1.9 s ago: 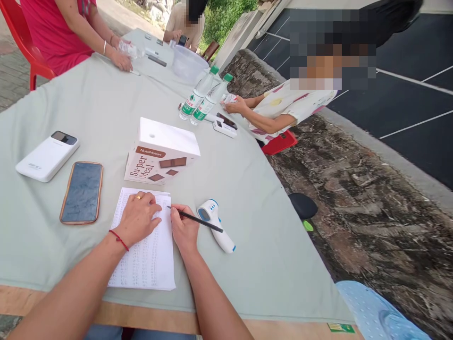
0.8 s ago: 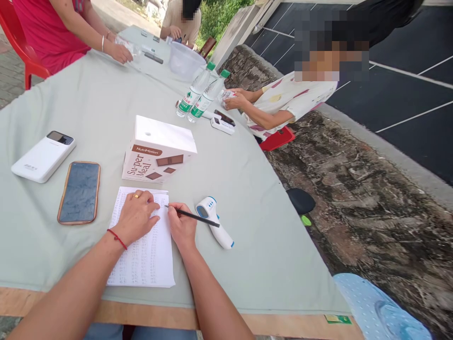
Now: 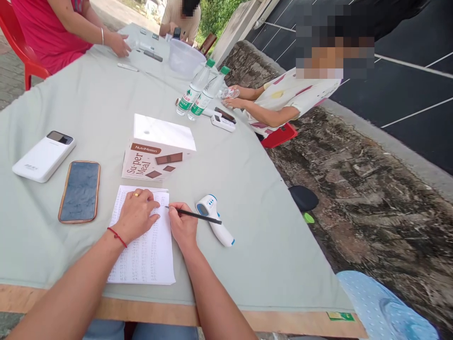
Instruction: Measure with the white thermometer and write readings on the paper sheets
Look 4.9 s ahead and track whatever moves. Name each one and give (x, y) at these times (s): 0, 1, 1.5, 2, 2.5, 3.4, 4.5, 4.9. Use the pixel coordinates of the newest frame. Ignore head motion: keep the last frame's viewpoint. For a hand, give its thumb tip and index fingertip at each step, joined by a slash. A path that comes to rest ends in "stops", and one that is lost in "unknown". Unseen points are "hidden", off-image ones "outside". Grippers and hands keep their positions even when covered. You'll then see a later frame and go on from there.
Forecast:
black pen: (195, 215) (192, 217) (194, 217) (193, 216) (195, 217) (194, 217) (220, 250) (220, 250)
white and blue infrared thermometer: (215, 220) (215, 220) (215, 220) (215, 220) (215, 220) (215, 220) (205, 205) (220, 200)
white and brown Super Meal box: (158, 150) (158, 150) (158, 150) (158, 150) (158, 150) (158, 150) (145, 145) (141, 153)
left hand: (156, 214)/(158, 208) (157, 213)/(158, 209) (157, 213)/(158, 209) (157, 213)/(158, 208) (157, 213)/(158, 208) (157, 214)/(159, 209) (145, 166)/(133, 143) (130, 164)/(124, 155)
right hand: (172, 208)/(169, 209) (169, 209)/(165, 209) (170, 209)/(167, 209) (169, 210)/(166, 209) (171, 209)/(168, 209) (171, 210)/(168, 210) (201, 212)/(202, 211) (195, 206)/(197, 191)

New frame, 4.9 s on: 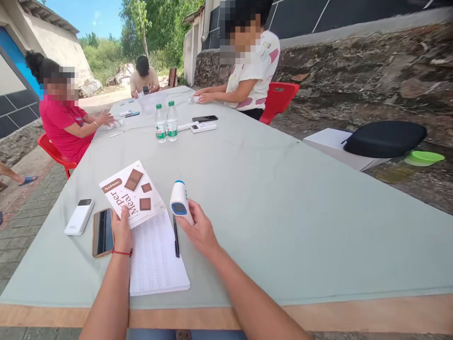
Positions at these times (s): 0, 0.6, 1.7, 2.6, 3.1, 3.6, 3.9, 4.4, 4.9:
black pen: (176, 237) (176, 237) (176, 237) (176, 237) (176, 237) (176, 237) (176, 237) (168, 217) (173, 221)
white and blue infrared thermometer: (183, 207) (171, 217) (174, 218) (173, 218) (187, 202) (216, 207) (214, 205) (225, 213) (225, 213)
white and brown Super Meal box: (132, 195) (149, 202) (151, 202) (147, 201) (115, 191) (124, 189) (130, 188) stops
left hand: (126, 205)/(126, 200) (140, 210)/(138, 206) (141, 211)/(137, 203) (141, 212)/(139, 207) (122, 206)/(114, 200) unknown
right hand: (178, 217)/(180, 205) (169, 223)/(170, 230) (169, 224)/(171, 234) (168, 226)/(170, 233) (185, 215)/(188, 198) (213, 212)/(216, 207) (202, 214)/(197, 207) (192, 220)/(191, 221) (177, 225)/(177, 224)

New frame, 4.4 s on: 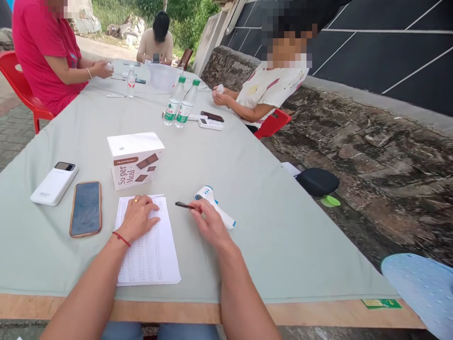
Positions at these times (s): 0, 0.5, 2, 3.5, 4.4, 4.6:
black pen: (188, 207) (194, 214) (189, 215) (192, 216) (172, 221) (172, 221)
white and blue infrared thermometer: (216, 208) (216, 208) (216, 208) (216, 208) (216, 208) (208, 200)
left hand: (156, 217)/(158, 211) (158, 219)/(160, 214) (159, 219)/(160, 214) (159, 219)/(160, 215) (131, 188)/(121, 182) (132, 180)/(112, 161)
right hand: (190, 211)/(187, 211) (170, 212)/(170, 212) (169, 214)/(168, 217) (171, 214)/(171, 216) (194, 208)/(185, 194) (203, 208)/(211, 198)

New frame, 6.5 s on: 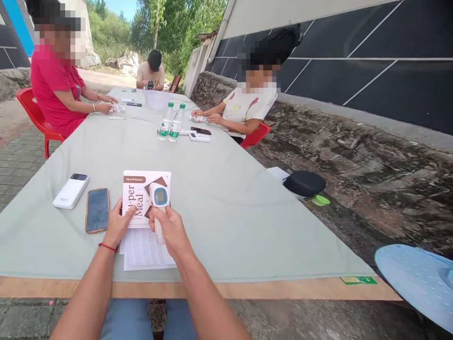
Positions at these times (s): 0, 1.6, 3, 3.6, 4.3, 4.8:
black pen: hidden (174, 218) (194, 212) (189, 215) stops
white and blue infrared thermometer: (159, 206) (213, 217) stops
white and brown Super Meal box: (145, 199) (150, 172) (154, 172) stops
left hand: (135, 204)/(132, 198) (140, 187)/(129, 176) (161, 220)/(160, 213) stops
right hand: (151, 207)/(154, 216) (175, 215)/(171, 207) (171, 212)/(172, 212) (169, 214)/(169, 216) stops

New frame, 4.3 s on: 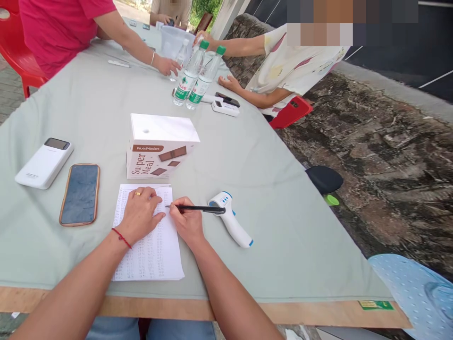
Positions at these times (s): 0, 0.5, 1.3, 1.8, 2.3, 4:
black pen: (197, 208) (198, 208) (199, 208) (199, 208) (202, 207) (170, 212)
white and blue infrared thermometer: (231, 218) (231, 218) (231, 218) (231, 218) (231, 218) (220, 202)
right hand: (172, 206)/(172, 210) (173, 206)/(173, 208) (175, 206)/(174, 209) (175, 206)/(175, 209) (177, 206)/(177, 209) (211, 211)/(215, 205)

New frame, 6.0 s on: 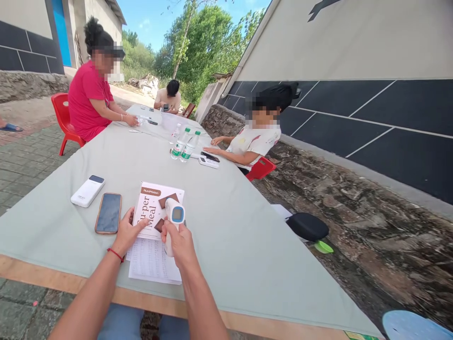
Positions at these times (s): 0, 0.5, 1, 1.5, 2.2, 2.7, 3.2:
white and blue infrared thermometer: hidden hidden (173, 220) (220, 223) (216, 237) (225, 249) (225, 249)
white and brown Super Meal box: (157, 212) (157, 212) (156, 211) (156, 209) (151, 181) (160, 187) (160, 187)
left hand: (149, 219)/(141, 209) (149, 219)/(142, 209) (148, 219)/(140, 208) (147, 215)/(138, 205) (147, 197)/(136, 185) (153, 212)/(145, 197) (165, 246)/(166, 232)

